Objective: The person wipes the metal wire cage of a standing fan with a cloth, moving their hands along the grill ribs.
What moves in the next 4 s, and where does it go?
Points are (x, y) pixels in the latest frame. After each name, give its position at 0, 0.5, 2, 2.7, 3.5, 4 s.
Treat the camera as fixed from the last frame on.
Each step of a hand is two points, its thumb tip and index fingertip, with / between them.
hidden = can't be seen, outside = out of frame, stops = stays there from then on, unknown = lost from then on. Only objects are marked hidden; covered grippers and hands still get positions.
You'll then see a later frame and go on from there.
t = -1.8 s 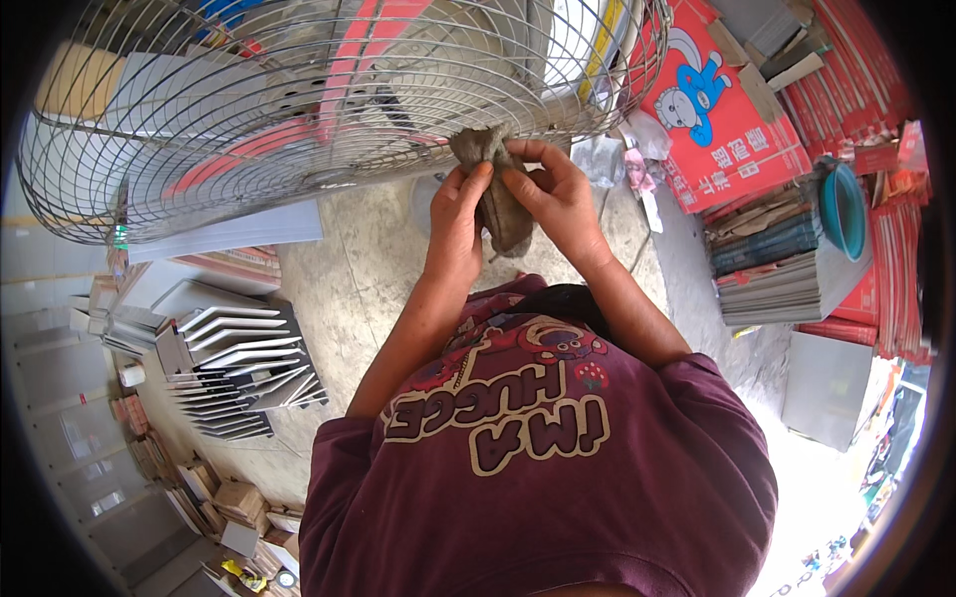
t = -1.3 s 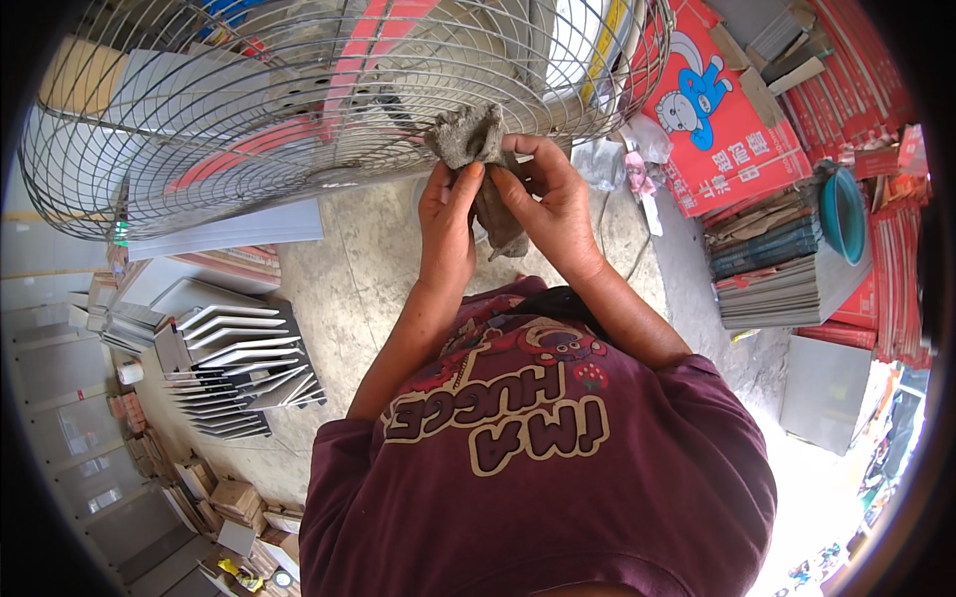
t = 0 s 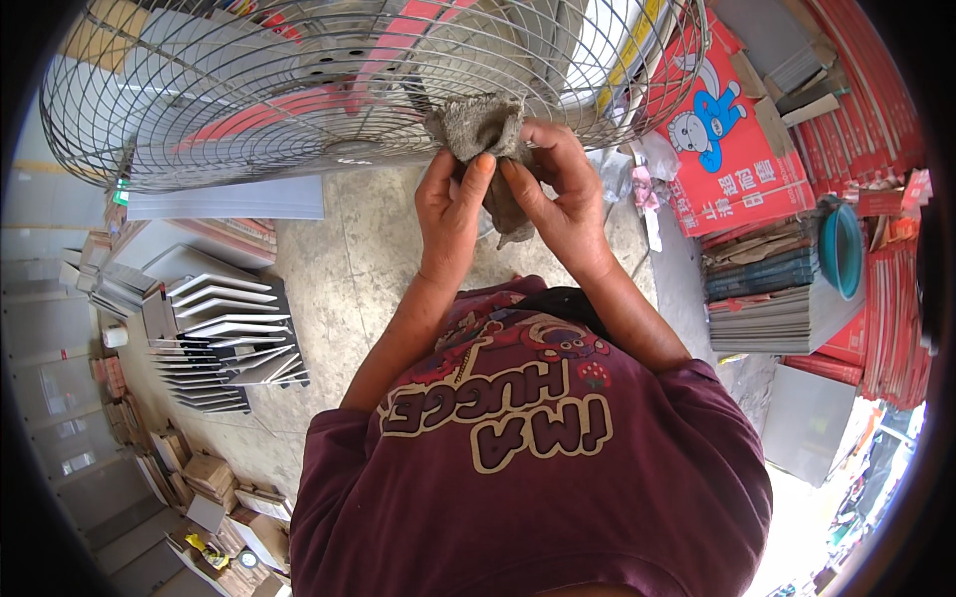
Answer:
gray-brown cleaning cloth: (491, 157) (497, 189) (478, 195) (470, 194) (457, 191) (451, 203)
left hand: (483, 159)/(484, 141) (482, 161)/(493, 156) (459, 172)/(474, 167) (452, 173)/(467, 166) (439, 176)/(453, 165) (433, 182)/(448, 178)
right hand: (512, 167)/(519, 130) (508, 182)/(513, 150) (490, 183)/(491, 159) (487, 188)/(486, 160) (471, 187)/(470, 156) (461, 194)/(461, 165)

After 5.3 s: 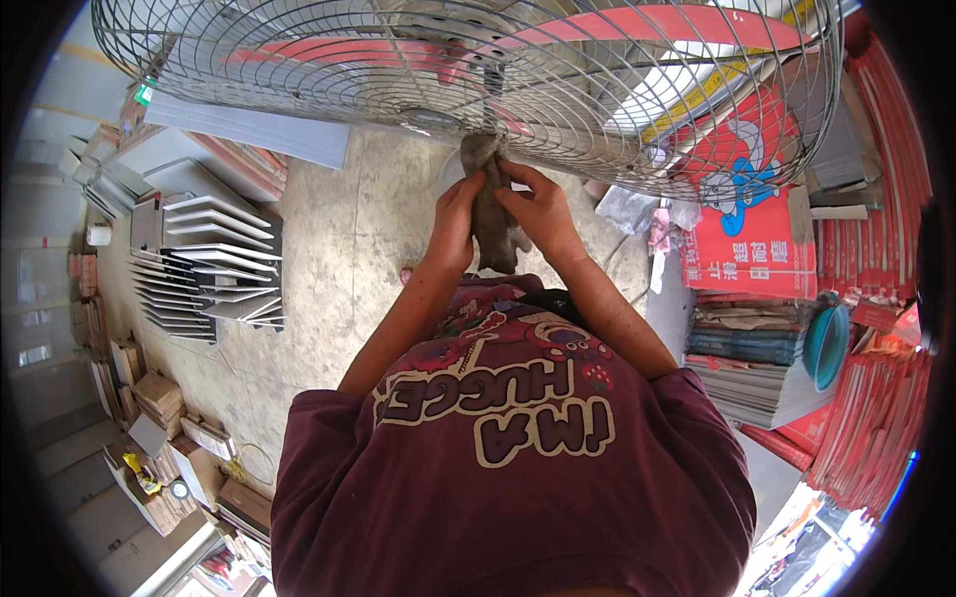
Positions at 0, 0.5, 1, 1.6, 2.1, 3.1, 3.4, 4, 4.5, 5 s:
gray-brown cleaning cloth: (488, 200) (447, 152) (476, 180) (488, 182) (492, 163) (507, 204) (515, 182) (527, 181) (528, 204) (537, 188)
left hand: (476, 174)/(490, 175) (434, 155)/(441, 138) (465, 162)/(478, 155) (478, 162)/(489, 156) (484, 158)/(488, 143) (501, 175)/(511, 179) (509, 159)/(515, 159) (519, 166)/(525, 156) (524, 177)/(535, 175) (535, 163)/(542, 159)
right hand: (500, 193)/(503, 164) (472, 181)/(464, 137) (487, 185)/(492, 150) (500, 187)/(504, 155) (509, 192)/(516, 148) (522, 197)/(525, 173) (530, 191)/(546, 144) (546, 192)/(555, 156) (544, 198)/(549, 171) (553, 195)/(563, 157)

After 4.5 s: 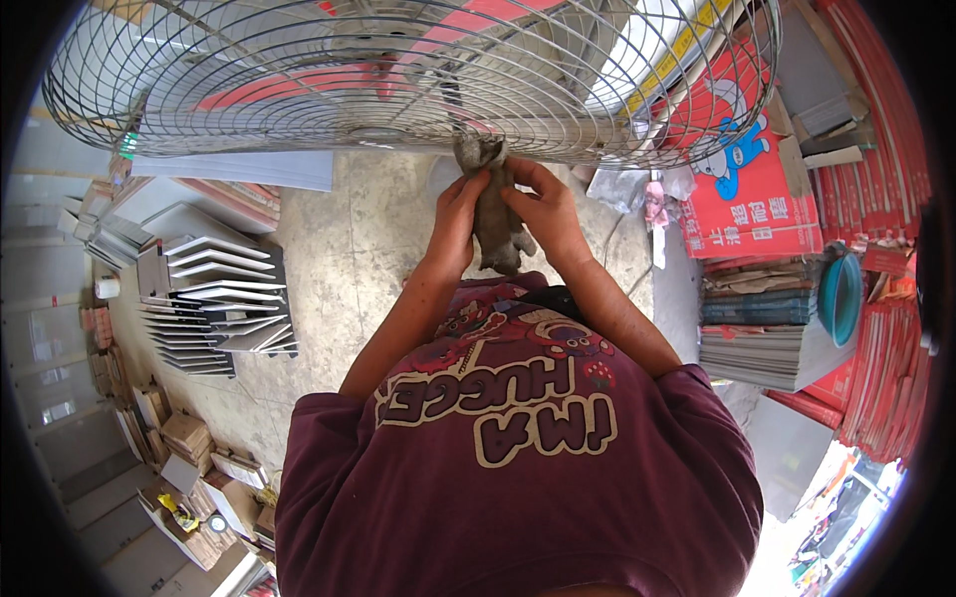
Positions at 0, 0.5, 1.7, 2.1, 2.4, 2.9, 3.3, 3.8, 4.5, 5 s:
gray-brown cleaning cloth: (491, 200) (489, 183) (518, 213) (521, 179) (520, 175) (528, 196) (531, 211) (538, 164) (549, 198) (555, 202)
left hand: (482, 174)/(495, 170) (481, 159)/(491, 153) (511, 186)/(524, 184) (511, 181)/(515, 165) (511, 171)/(518, 157) (519, 177)/(525, 168) (520, 183)/(530, 179) (531, 179)/(533, 158) (541, 175)/(549, 169) (547, 193)/(549, 194)
right hand: (505, 192)/(508, 163) (505, 188)/(510, 148) (535, 199)/(539, 170) (539, 199)/(544, 157) (536, 191)/(549, 152) (540, 190)/(554, 158) (538, 199)/(551, 171) (553, 197)/(572, 153) (559, 196)/(574, 159) (570, 196)/(581, 162)

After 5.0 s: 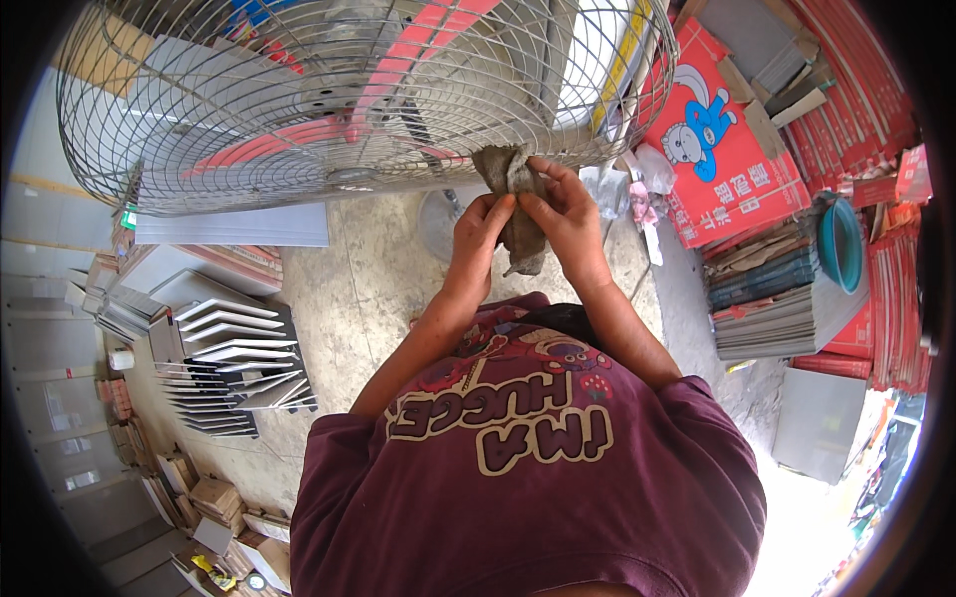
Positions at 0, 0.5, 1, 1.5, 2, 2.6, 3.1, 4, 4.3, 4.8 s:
gray-brown cleaning cloth: (515, 206) (518, 172) (521, 187) (529, 218) (534, 164) (546, 201) (557, 215) (578, 178) (556, 165) (506, 209)
left hand: (505, 199)/(511, 200) (507, 182)/(512, 179) (507, 188)/(513, 194) (512, 200)/(526, 200) (520, 178)/(523, 159) (530, 200)/(534, 187) (536, 218)/(542, 202) (543, 217)/(552, 202) (609, 251)/(615, 242) (717, 435)/(704, 436)
right hand: (526, 196)/(532, 164) (531, 185)/(540, 154) (529, 192)/(539, 163) (534, 199)/(542, 178) (543, 185)/(559, 147) (559, 185)/(568, 161) (567, 190)/(570, 177) (592, 162)/(601, 140) (568, 174)/(578, 155) (508, 206)/(516, 187)

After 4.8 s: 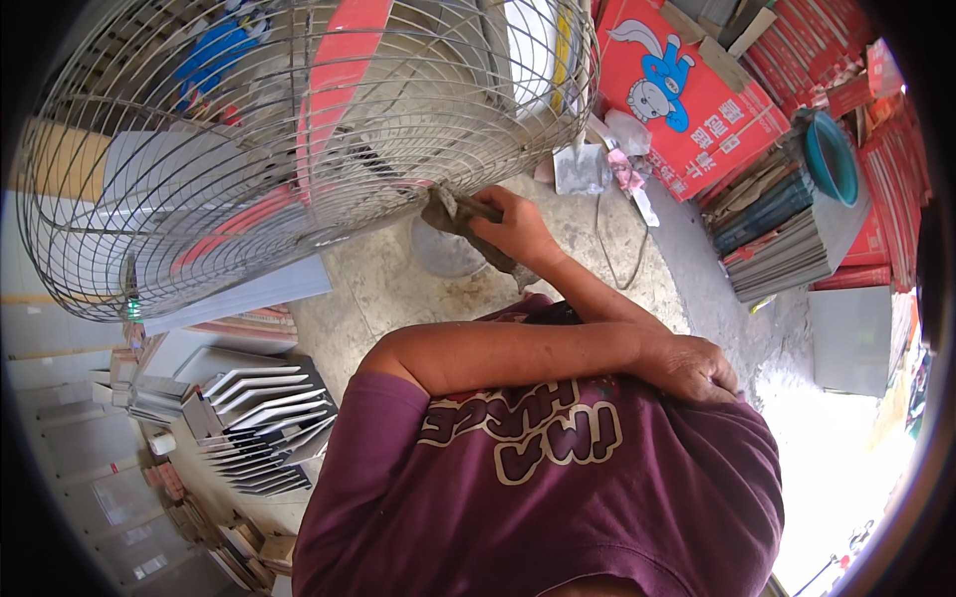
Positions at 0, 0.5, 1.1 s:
gray-brown cleaning cloth: (475, 227) (487, 187) (597, 172)
left hand: (732, 409)/(721, 409) (727, 430)/(727, 419) (596, 345)/(615, 319)
right hand: (476, 224)/(480, 201) (499, 185)/(499, 155) (605, 149)/(606, 127)

